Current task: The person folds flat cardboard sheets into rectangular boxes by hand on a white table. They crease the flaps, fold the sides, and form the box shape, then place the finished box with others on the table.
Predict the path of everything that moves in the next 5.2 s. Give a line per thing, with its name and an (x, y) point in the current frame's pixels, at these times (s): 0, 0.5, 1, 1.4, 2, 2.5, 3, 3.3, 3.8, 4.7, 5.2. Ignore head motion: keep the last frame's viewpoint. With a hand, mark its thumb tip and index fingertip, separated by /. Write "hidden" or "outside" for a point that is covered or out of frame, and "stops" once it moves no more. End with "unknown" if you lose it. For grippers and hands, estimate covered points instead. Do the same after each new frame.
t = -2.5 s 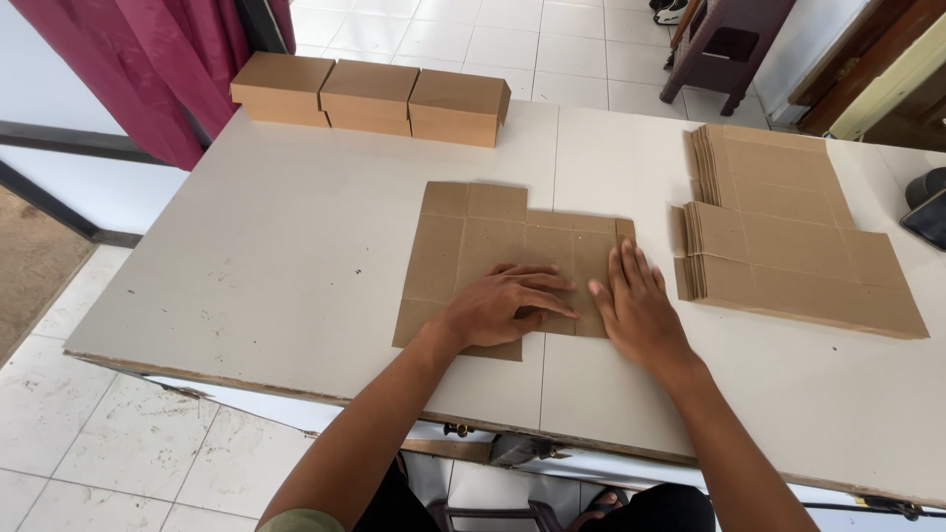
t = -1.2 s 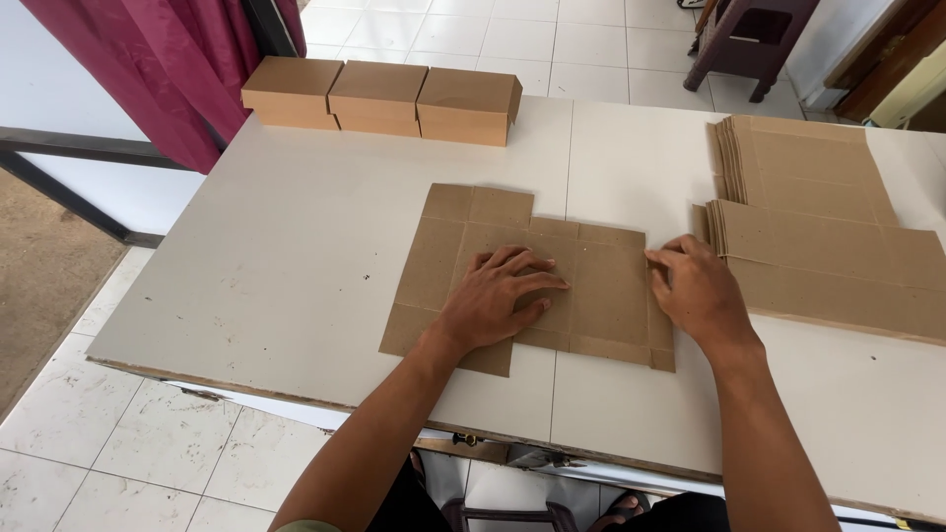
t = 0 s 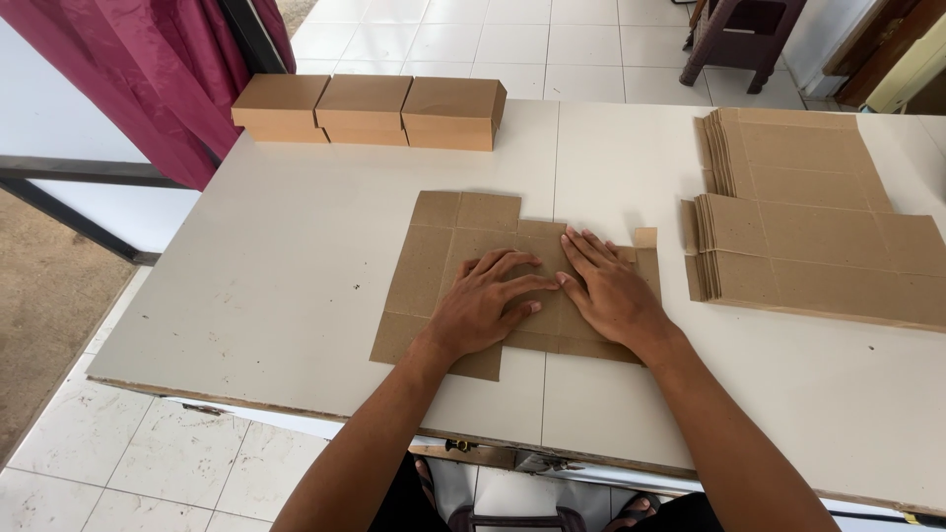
left hand: (536, 304)/(553, 286) (536, 303)/(554, 284) (550, 259)/(551, 225) (558, 256)/(554, 237) (506, 247)/(499, 236) (497, 241)/(511, 185) (500, 244)/(502, 241) (505, 262)/(513, 233) (470, 264)/(465, 226) (437, 235)/(430, 214) (455, 240)/(434, 212)
right hand: (559, 275)/(561, 244) (611, 260)/(615, 260) (597, 258)/(596, 230) (599, 256)/(598, 228) (600, 257)/(598, 226) (592, 265)/(552, 240) (573, 262)/(557, 240) (573, 264)/(558, 241) (574, 265)/(560, 241) (573, 274)/(557, 250) (566, 277)/(556, 249)

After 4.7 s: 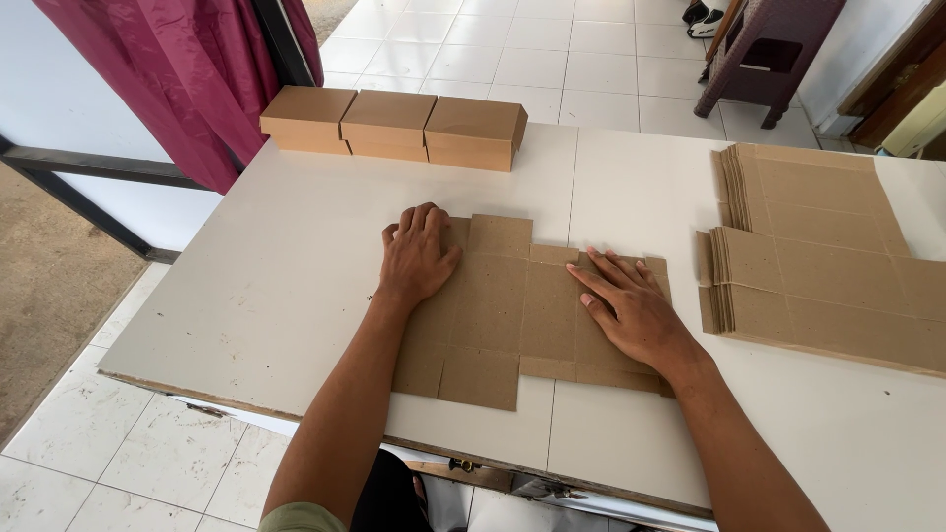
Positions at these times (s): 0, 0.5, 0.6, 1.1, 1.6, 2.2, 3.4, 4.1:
left hand: (451, 250)/(445, 229) (469, 256)/(449, 228) (466, 256)/(447, 218) (473, 253)/(479, 244) (456, 278)/(452, 236) (439, 233)/(428, 218) (516, 324)/(505, 280) (435, 373)/(476, 370)

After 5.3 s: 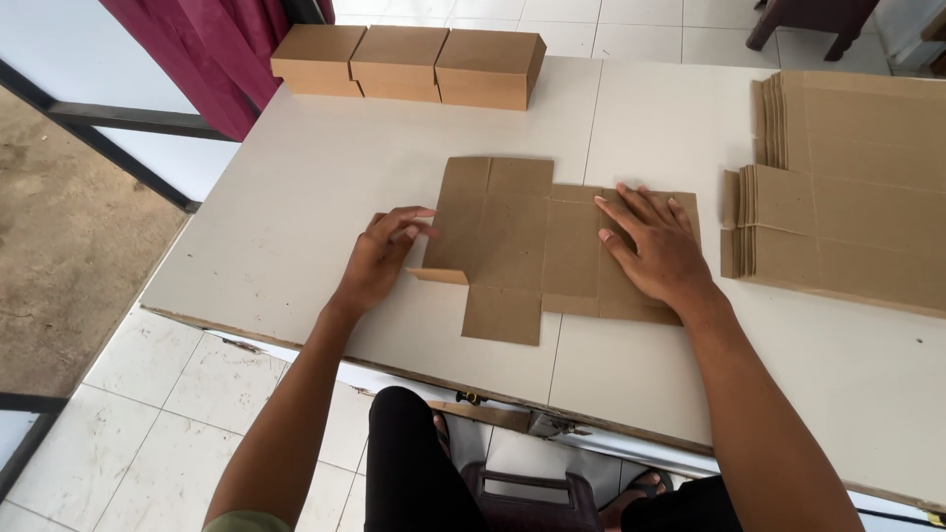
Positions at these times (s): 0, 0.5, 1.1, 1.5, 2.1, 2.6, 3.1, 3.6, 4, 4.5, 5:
flat brown cardboard box blank: (556, 248) (557, 248) (559, 246) (558, 244) (560, 246) (558, 246) (561, 249) (548, 224) (535, 221) stops
left hand: (416, 233)/(435, 213) (500, 343)/(516, 298) (504, 275)/(537, 258) (544, 277)/(520, 195) (462, 207)/(480, 198) (571, 313)/(576, 274) (598, 284)/(597, 249) (513, 220)/(538, 207) (550, 232)/(538, 192) stops
right hand: (603, 233)/(600, 203) (605, 233)/(600, 206) (605, 233)/(602, 205) (606, 233)/(602, 204) (605, 232)/(601, 203) (604, 230)/(602, 202) (603, 232)/(601, 203) (603, 253)/(604, 217) (584, 274)/(583, 248) (616, 264)/(633, 223) (663, 269)/(643, 246)

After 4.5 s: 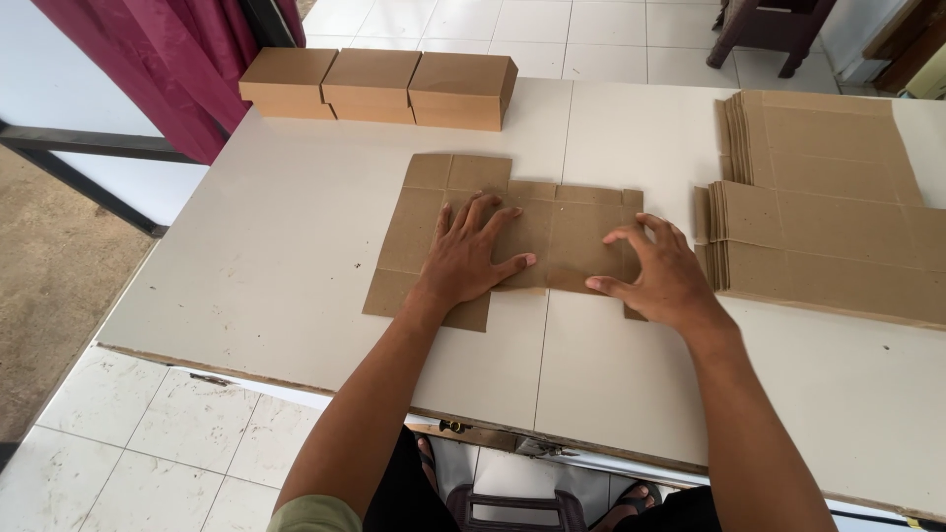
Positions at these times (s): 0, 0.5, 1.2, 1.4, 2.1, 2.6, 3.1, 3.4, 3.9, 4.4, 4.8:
left hand: (530, 258)/(520, 213) (532, 253)/(520, 215) (549, 290)/(570, 277) (546, 288)/(565, 274) (547, 292)/(563, 273) (550, 287)/(564, 256) (551, 289)/(565, 258) (548, 292)/(564, 258) (549, 293)/(561, 258) (548, 295)/(561, 260) (550, 309)/(565, 279)
right hand: (593, 282)/(608, 241) (639, 287)/(619, 264) (632, 328)/(613, 284) (635, 313)/(620, 289) (654, 280)/(650, 257) (621, 296)/(646, 245) (594, 256)/(592, 232) (577, 240)/(592, 208) (569, 277)/(609, 320) (565, 267)/(579, 284) (638, 238)/(641, 214)

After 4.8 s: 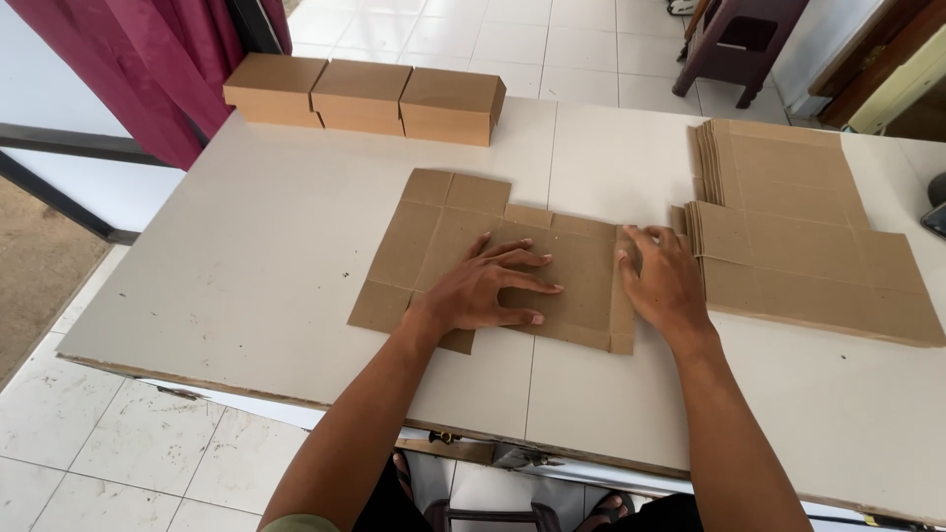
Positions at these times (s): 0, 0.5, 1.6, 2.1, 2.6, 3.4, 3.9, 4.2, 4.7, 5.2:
flat brown cardboard box blank: (501, 266) (499, 268) (517, 285) (540, 275) (539, 273) (533, 267) (538, 281) stops
left hand: (543, 323)/(557, 294) (542, 323)/(556, 293) (537, 315)/(554, 301) (525, 289)/(558, 296) (522, 286)/(563, 294) (513, 265)/(544, 257) (512, 274)/(545, 276) (525, 275)/(555, 280) (537, 289)/(582, 299) (537, 284)/(574, 300)
right hand: (623, 255)/(626, 232) (614, 256)/(618, 254) (607, 266)/(622, 268) (583, 282)/(606, 332) (634, 266)/(633, 287) (580, 272)/(578, 281) (632, 249)/(636, 236) (634, 247)/(652, 225) (581, 239)/(579, 220) (576, 256)/(585, 285)

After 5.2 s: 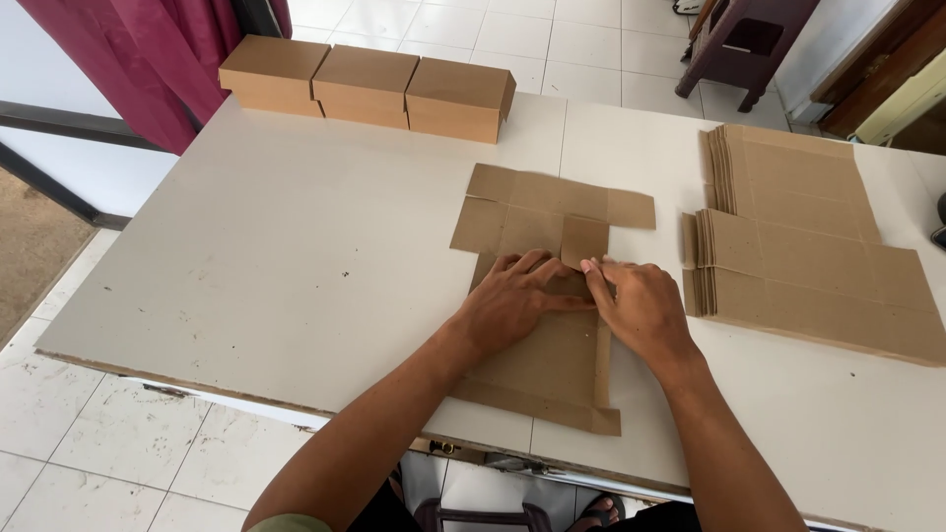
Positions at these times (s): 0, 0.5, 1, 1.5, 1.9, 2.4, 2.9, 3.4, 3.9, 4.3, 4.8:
flat brown cardboard box blank: (544, 291) (546, 294) (546, 304) (547, 350) (548, 346) (544, 348) (542, 347) (540, 354) (519, 317) (523, 317) (521, 307)
left hand: (545, 290)/(583, 307) (545, 300)/(578, 304) (567, 336)/(585, 315) (565, 336)/(581, 328) (550, 300)/(565, 267) (549, 303)/(564, 271) (556, 313)/(563, 271) (533, 390)/(572, 297) (500, 313)/(503, 245) (531, 334)/(539, 299) (543, 286)/(509, 307)
right hand: (588, 263)/(595, 293) (591, 266)/(577, 254) (631, 252)/(629, 233) (645, 248)/(669, 209) (676, 237)/(682, 212) (607, 252)/(593, 230) (577, 268)/(579, 278) (592, 268)/(590, 247) (600, 264)/(629, 231) (604, 261)/(648, 232) (606, 261)/(654, 237)

